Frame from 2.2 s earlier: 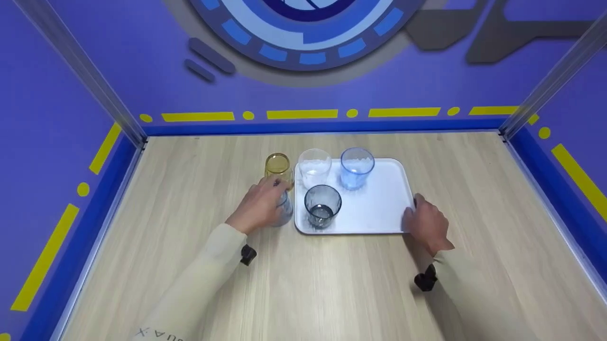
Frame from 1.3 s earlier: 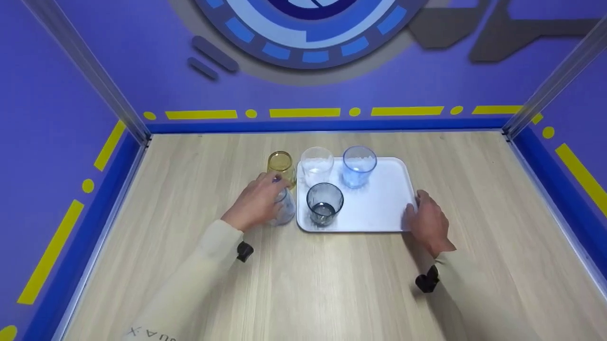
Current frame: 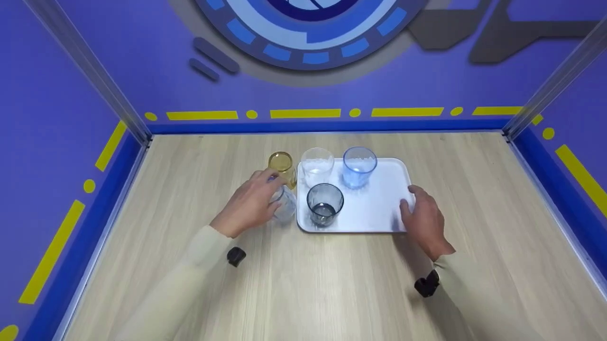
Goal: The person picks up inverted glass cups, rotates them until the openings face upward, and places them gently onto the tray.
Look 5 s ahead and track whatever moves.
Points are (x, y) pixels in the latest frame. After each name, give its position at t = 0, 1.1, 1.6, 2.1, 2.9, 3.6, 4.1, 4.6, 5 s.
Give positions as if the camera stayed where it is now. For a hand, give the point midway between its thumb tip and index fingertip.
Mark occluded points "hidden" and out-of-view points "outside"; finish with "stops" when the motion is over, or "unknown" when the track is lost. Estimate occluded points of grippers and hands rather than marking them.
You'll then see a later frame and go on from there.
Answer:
light blue faceted glass cup: (283, 203) (286, 192) (287, 185) (287, 181) (288, 174) (288, 171) (290, 170) (296, 170) (303, 170)
left hand: (288, 196) (291, 190) (290, 185) (291, 183) (291, 178) (290, 176) (291, 176) (295, 176) (298, 178)

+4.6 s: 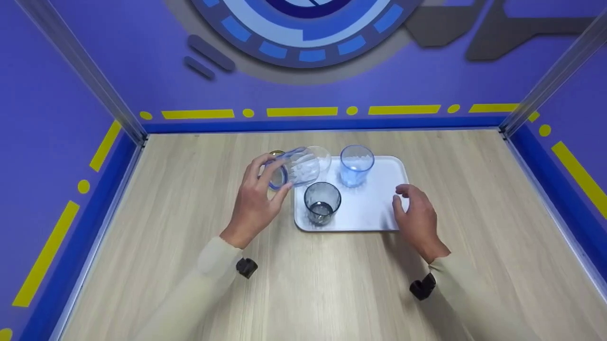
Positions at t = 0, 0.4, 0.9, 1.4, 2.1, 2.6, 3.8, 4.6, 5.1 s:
light blue faceted glass cup: (293, 169) (300, 169) (307, 174) (314, 177) (324, 182) (328, 183) (337, 191) (346, 201) (352, 205)
left hand: (291, 175) (295, 177) (302, 181) (308, 183) (318, 188) (322, 188) (330, 192) (339, 199) (343, 201)
right hand: (399, 197) (398, 196) (398, 197) (399, 195) (395, 195) (391, 194) (379, 191) (373, 191) (371, 194)

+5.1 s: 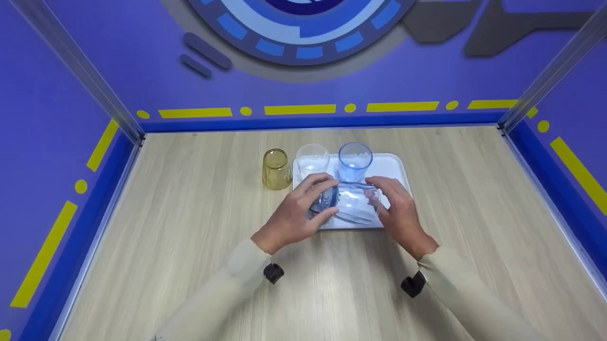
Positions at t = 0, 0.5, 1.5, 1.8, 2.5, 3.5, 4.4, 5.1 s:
light blue faceted glass cup: (350, 203) (356, 207) (355, 202) (359, 198) (365, 191) (370, 190) (372, 194) (370, 195)
left hand: (341, 199) (345, 202) (335, 191) (335, 191) (324, 186) (309, 177) (300, 173) (296, 169)
right hand: (369, 192) (375, 193) (379, 200) (384, 199) (391, 199) (399, 200) (397, 203) (393, 205)

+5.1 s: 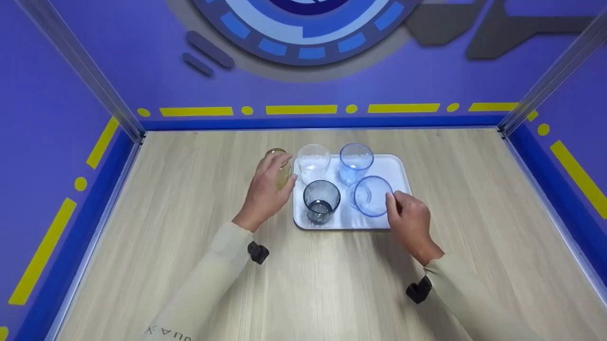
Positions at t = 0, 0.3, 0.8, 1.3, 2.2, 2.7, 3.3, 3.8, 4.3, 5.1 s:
light blue faceted glass cup: (371, 196) (369, 197) (366, 199) (364, 200) (362, 201) stops
left hand: (297, 169) (295, 168) (292, 167) (288, 167) (286, 165) stops

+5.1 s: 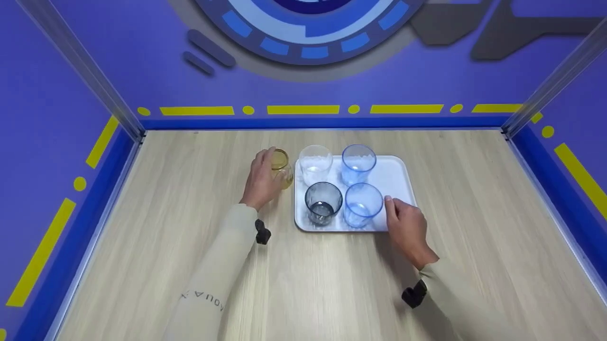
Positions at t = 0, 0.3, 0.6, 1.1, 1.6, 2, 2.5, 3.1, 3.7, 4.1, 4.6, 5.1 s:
right hand: (393, 212) (395, 211) (397, 210) (400, 210) (400, 208) (400, 206) (397, 202) (395, 199) (393, 196) stops

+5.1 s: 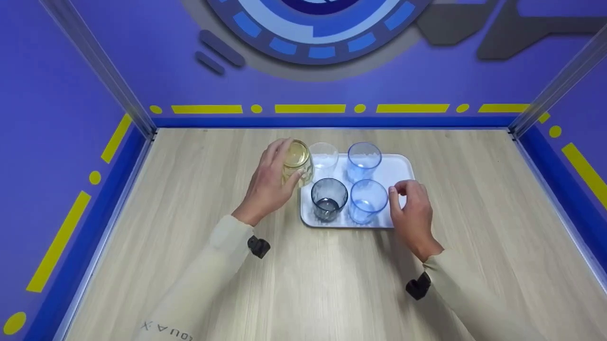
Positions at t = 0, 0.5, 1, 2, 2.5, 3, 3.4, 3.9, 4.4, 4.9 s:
amber yellow glass cup: (298, 163) (304, 164) (311, 165) (324, 170) (334, 173) (340, 176) (344, 179) (348, 182) (351, 184) (354, 188)
left hand: (301, 158) (308, 157) (314, 158) (327, 158) (335, 161) (340, 164) (344, 165) (347, 168) (351, 168) (353, 170)
right hand: (396, 192) (393, 192) (392, 191) (383, 193) (377, 194) stops

